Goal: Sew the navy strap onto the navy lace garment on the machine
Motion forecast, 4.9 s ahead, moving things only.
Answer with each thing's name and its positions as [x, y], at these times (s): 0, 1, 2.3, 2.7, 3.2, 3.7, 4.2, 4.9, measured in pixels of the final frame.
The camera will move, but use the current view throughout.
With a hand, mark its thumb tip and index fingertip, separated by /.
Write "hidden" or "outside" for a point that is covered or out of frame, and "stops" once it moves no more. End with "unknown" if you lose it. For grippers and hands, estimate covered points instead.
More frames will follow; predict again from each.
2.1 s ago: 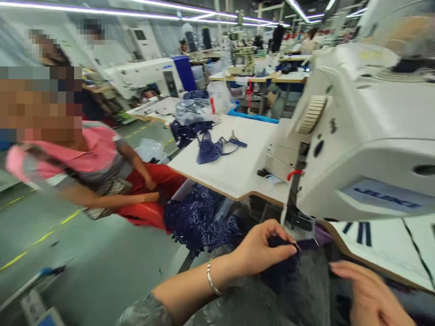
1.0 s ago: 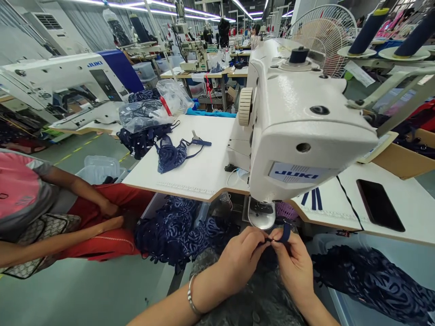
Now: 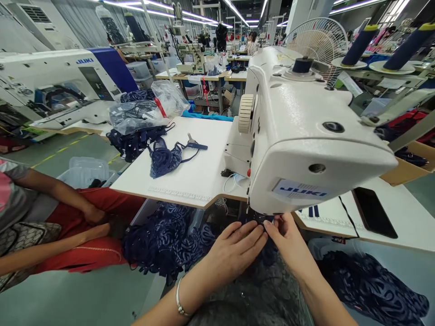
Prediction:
navy lace garment: [266, 244] [273, 235] [268, 264] [271, 266] [268, 259] [272, 245] [273, 234] [274, 233]
left hand: [253, 249]/[266, 239] [262, 238]/[267, 224] [264, 251]/[269, 244] [267, 252]/[272, 250] [262, 239]/[262, 232] [254, 247]/[268, 238] [265, 239]/[267, 223] [265, 238]/[268, 221]
right hand: [267, 219]/[271, 218] [272, 206]/[269, 210] [279, 250]/[273, 253] [280, 253]/[270, 252] [272, 233]/[271, 233] [270, 218]/[270, 214] [271, 203]/[267, 199] [269, 200]/[269, 196]

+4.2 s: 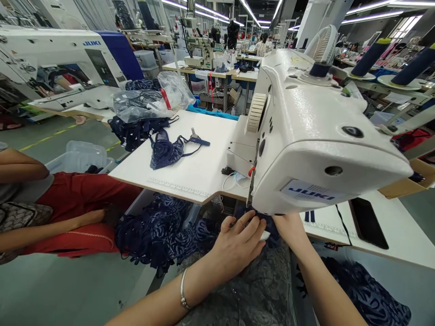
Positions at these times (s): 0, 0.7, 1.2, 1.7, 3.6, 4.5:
navy lace garment: [271, 235] [272, 234] [272, 232] [266, 227] [270, 267] [270, 290]
left hand: [262, 239]/[265, 223] [262, 238]/[266, 221] [262, 238]/[265, 219] [261, 238]/[261, 219] [264, 262]/[253, 257] [271, 281]/[268, 249]
right hand: [270, 204]/[267, 200] [269, 201]/[268, 197] [269, 201]/[266, 201] [265, 202]/[263, 206] [273, 248]/[272, 245] [263, 260]/[260, 274]

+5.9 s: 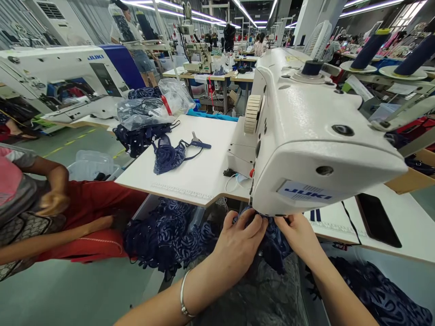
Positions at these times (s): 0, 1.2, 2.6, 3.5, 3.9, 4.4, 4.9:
navy lace garment: [273, 244] [270, 248] [271, 243] [271, 244] [271, 245] [272, 246] [296, 292]
left hand: [255, 232]/[266, 220] [253, 233]/[263, 217] [259, 243]/[266, 223] [258, 241]/[263, 223] [255, 239]/[261, 221] [259, 235]/[265, 221] [279, 306]/[281, 256]
right hand: [274, 212]/[283, 219] [272, 214]/[275, 224] [274, 212]/[275, 214] [273, 213]/[274, 212] [274, 211]/[275, 212] [278, 212]/[269, 213] [289, 269]/[292, 268]

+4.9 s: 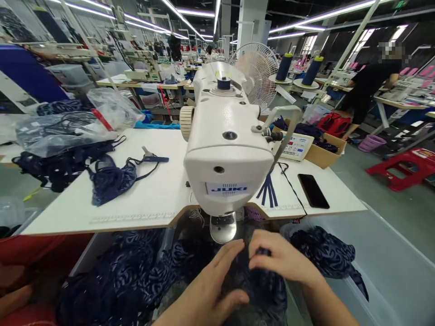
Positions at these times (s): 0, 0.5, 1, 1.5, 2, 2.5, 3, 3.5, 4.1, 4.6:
navy lace garment: [258, 281] [226, 267] [228, 262] [212, 253] [211, 256] [211, 255] [213, 257] [213, 258] [216, 254] [225, 257]
navy strap: hidden [265, 183] [271, 189] [277, 198] [247, 214] [240, 216] [239, 216] [238, 216] [234, 217] hidden
left hand: [247, 301]/[244, 252] [225, 237]/[226, 237] [234, 244]/[228, 231] [228, 248]/[231, 236] [215, 241]/[223, 234] [219, 242]/[229, 234] [221, 246]/[229, 236] [221, 244]/[231, 234] [225, 246]/[230, 233] [230, 240]/[230, 225]
right hand: [249, 262]/[254, 260] [259, 189]/[263, 191] unknown

